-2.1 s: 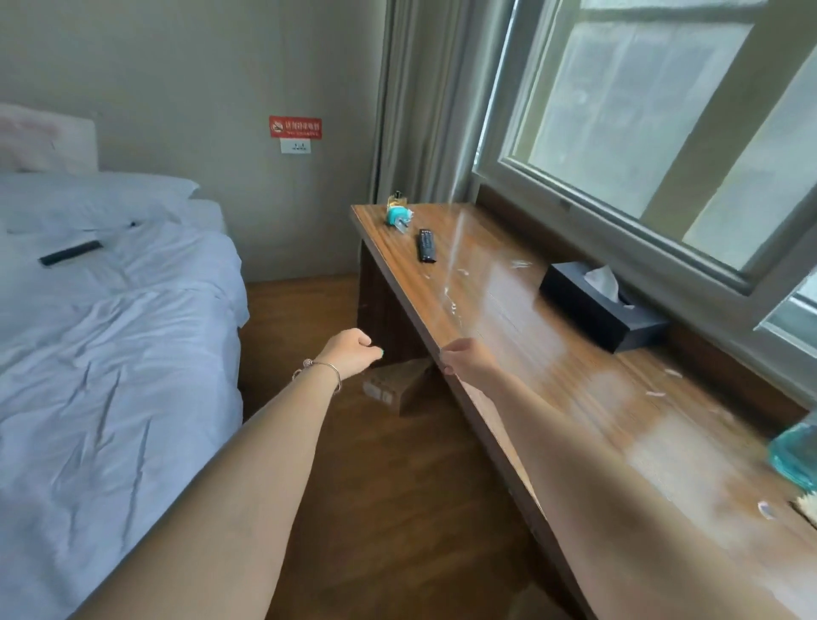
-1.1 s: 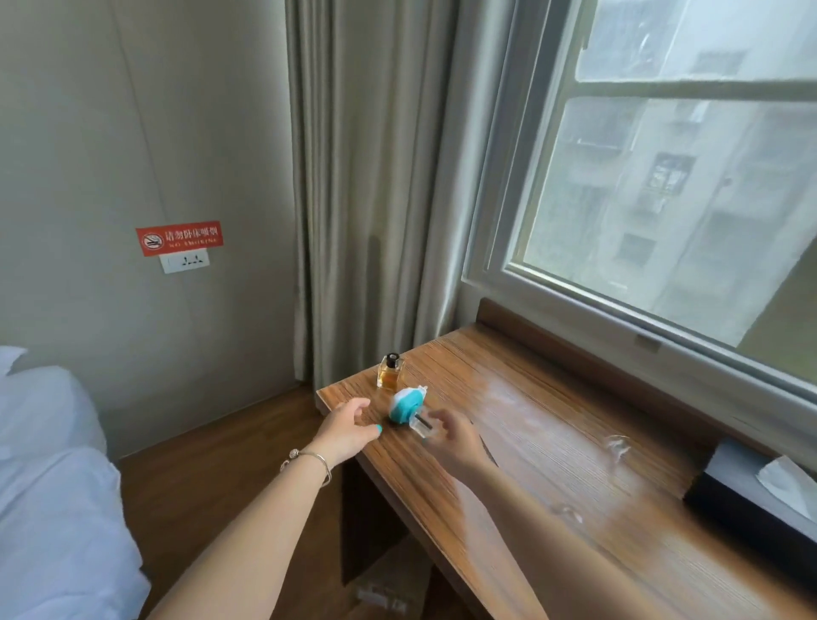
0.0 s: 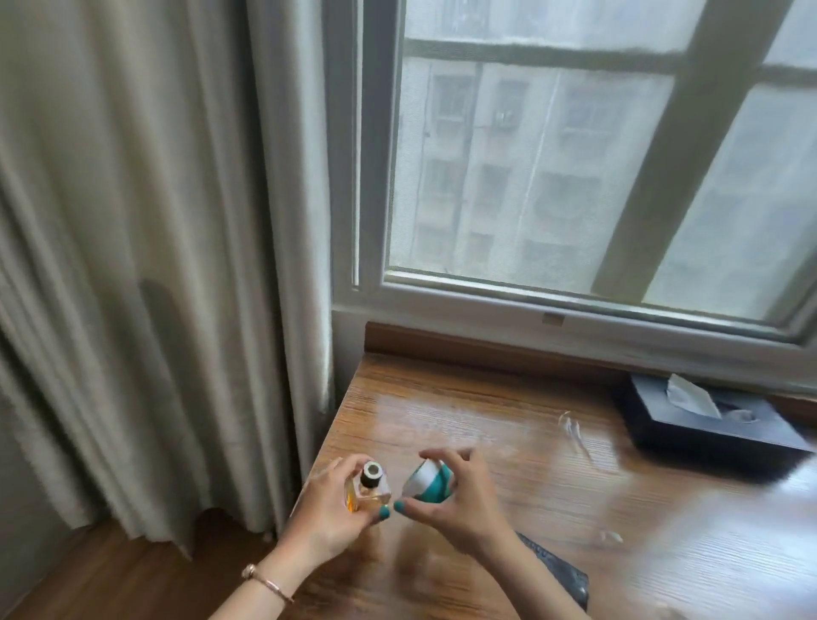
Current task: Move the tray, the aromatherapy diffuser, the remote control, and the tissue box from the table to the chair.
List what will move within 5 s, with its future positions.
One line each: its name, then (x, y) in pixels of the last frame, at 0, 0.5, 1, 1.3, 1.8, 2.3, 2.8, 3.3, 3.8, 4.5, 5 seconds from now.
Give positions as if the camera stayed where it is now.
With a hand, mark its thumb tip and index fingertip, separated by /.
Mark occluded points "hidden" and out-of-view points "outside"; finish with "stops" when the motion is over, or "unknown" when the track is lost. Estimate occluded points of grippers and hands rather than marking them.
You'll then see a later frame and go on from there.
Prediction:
small amber glass diffuser bottle: (369, 488) (572, 539) outside outside outside outside outside outside outside outside outside
teal and white plug-in diffuser: (430, 482) (657, 560) outside outside outside outside outside outside outside outside outside
left hand: (388, 514)/(381, 470) (595, 590)/(597, 536) outside outside outside outside outside outside outside outside outside
right hand: (395, 507)/(414, 454) (611, 569)/(650, 525) outside outside outside outside outside outside outside outside outside

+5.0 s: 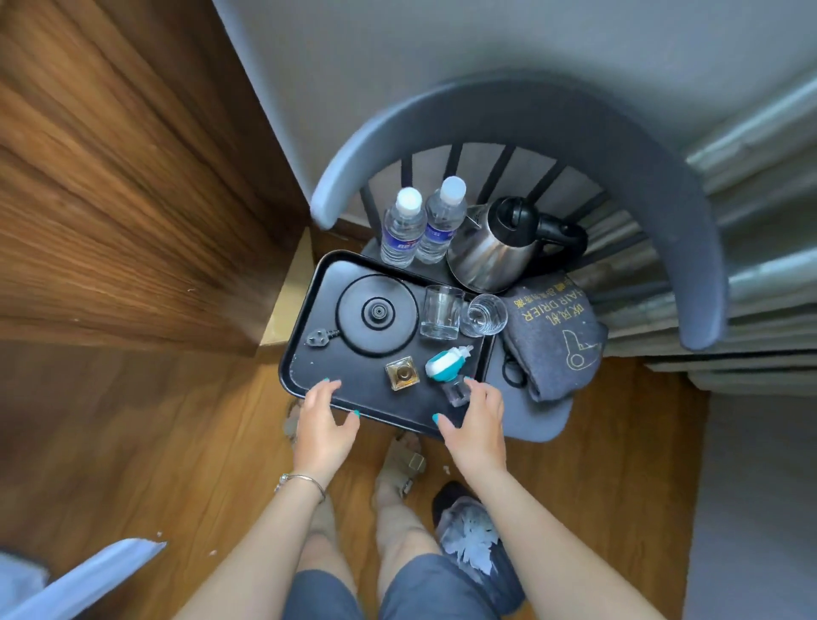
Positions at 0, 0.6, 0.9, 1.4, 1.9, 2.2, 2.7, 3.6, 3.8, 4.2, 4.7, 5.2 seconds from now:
black remote control: hidden hidden outside outside outside outside outside outside outside hidden hidden (81, 534)
left hand: (353, 419)/(340, 388) (154, 490)/(148, 444) outside outside unknown
right hand: (440, 414)/(467, 378) (224, 461)/(258, 394) outside/(45, 496) outside unknown

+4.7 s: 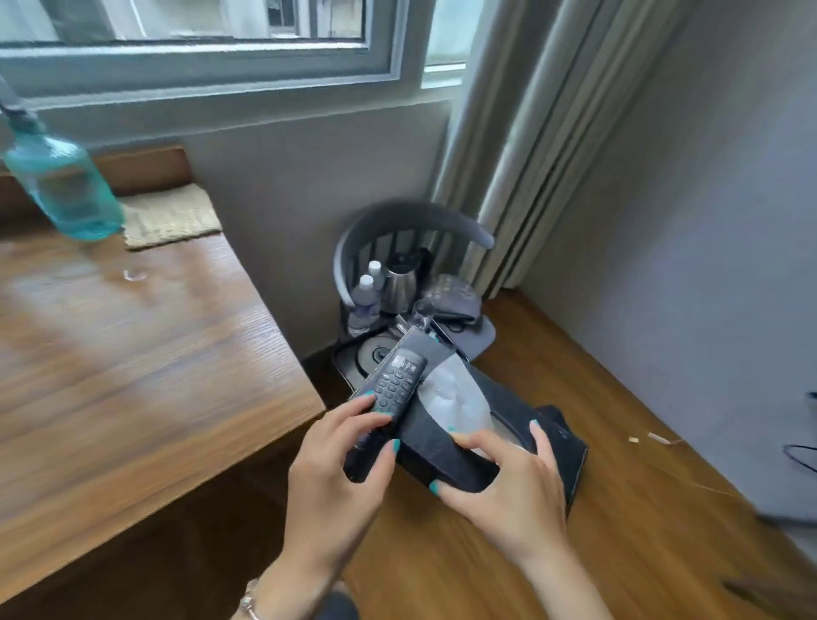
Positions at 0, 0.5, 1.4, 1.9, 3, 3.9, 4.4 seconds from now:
black remote control: (387, 409) (453, 327) (421, 390) (413, 391) stops
black tissue box: (470, 428) (541, 380) (501, 341) (465, 335) (374, 353) stops
left hand: (396, 450)/(391, 419) (464, 342)/(442, 313) (424, 398)/(405, 381) (414, 392)/(393, 374) (375, 380)/(349, 383) (407, 403)/(385, 403) (460, 493)/(461, 508)
right hand: (429, 482)/(442, 438) (516, 395)/(530, 370) (508, 363)/(497, 343) (475, 352)/(466, 337) (399, 357)/(382, 350) (442, 387)/(422, 373) (473, 429)/(467, 426)

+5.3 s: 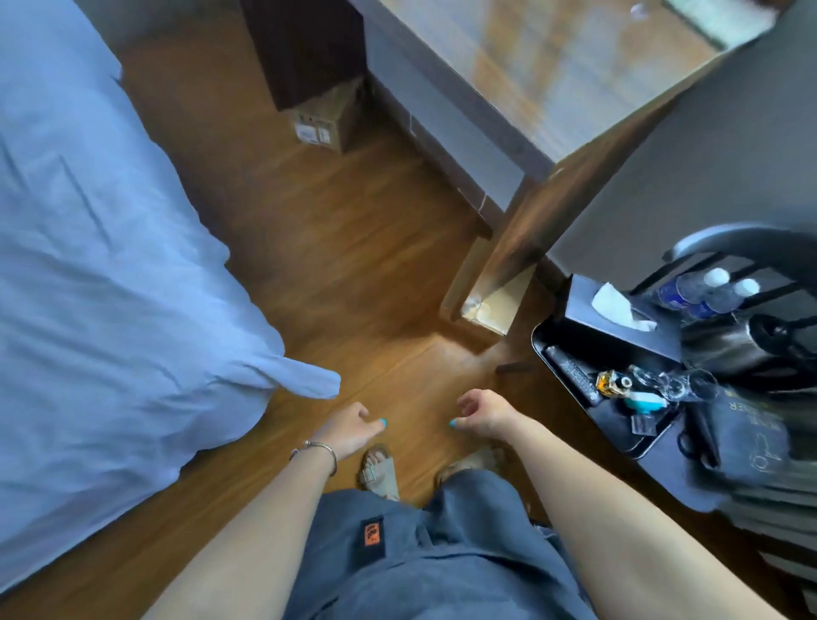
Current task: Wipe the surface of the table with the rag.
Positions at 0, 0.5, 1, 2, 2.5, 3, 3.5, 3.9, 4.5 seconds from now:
left hand: (384, 423)/(367, 418) (372, 210)/(346, 181) outside outside outside outside outside outside outside
right hand: (449, 426)/(459, 407) (422, 215)/(428, 195) outside outside outside outside outside outside outside

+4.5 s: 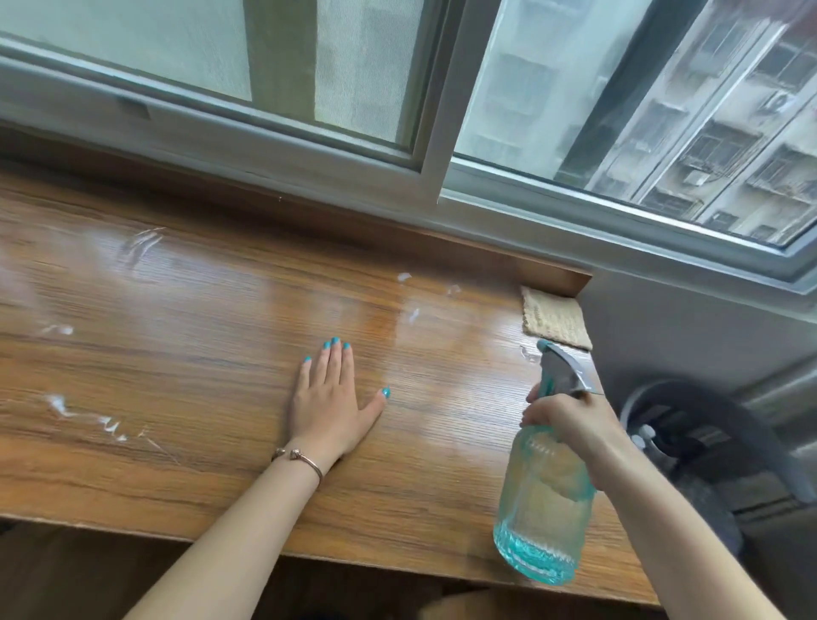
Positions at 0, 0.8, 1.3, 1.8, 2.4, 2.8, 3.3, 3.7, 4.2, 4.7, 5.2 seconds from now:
teal spray bottle: (546, 492) (606, 611) outside outside outside outside outside outside outside outside outside
left hand: (383, 386)/(341, 341) (414, 473)/(384, 406) (360, 543)/(352, 475) outside outside outside outside outside outside outside outside
right hand: (531, 421)/(527, 405) (586, 520)/(583, 494) (437, 615)/(431, 558) outside outside outside outside outside outside outside outside

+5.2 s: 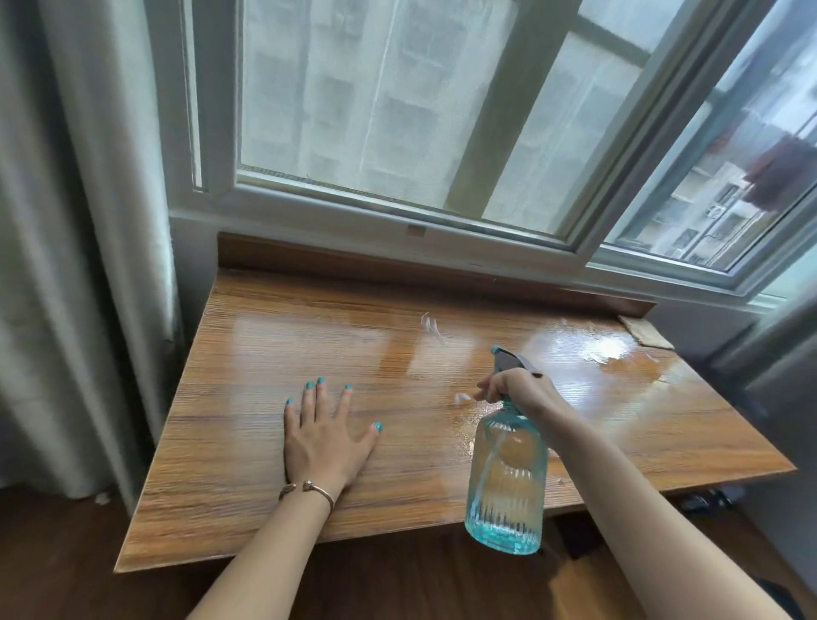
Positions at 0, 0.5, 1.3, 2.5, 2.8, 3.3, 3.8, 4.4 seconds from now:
teal spray bottle: (507, 473) (504, 475) (668, 479) (541, 321) (531, 301) (519, 300) stops
left hand: (377, 418)/(346, 379) (378, 418)/(346, 378) (561, 406)/(550, 370) (563, 364)/(518, 329) (564, 362)/(519, 329) (562, 362)/(520, 329) (617, 363)/(578, 331) (620, 363)/(576, 333)
right hand: (490, 402)/(477, 396) (494, 406)/(482, 411) (676, 405)/(669, 395) (541, 333)/(564, 296) (529, 313)/(554, 280) (540, 328)/(569, 293) (640, 344)/(639, 334) (636, 329)/(638, 334)

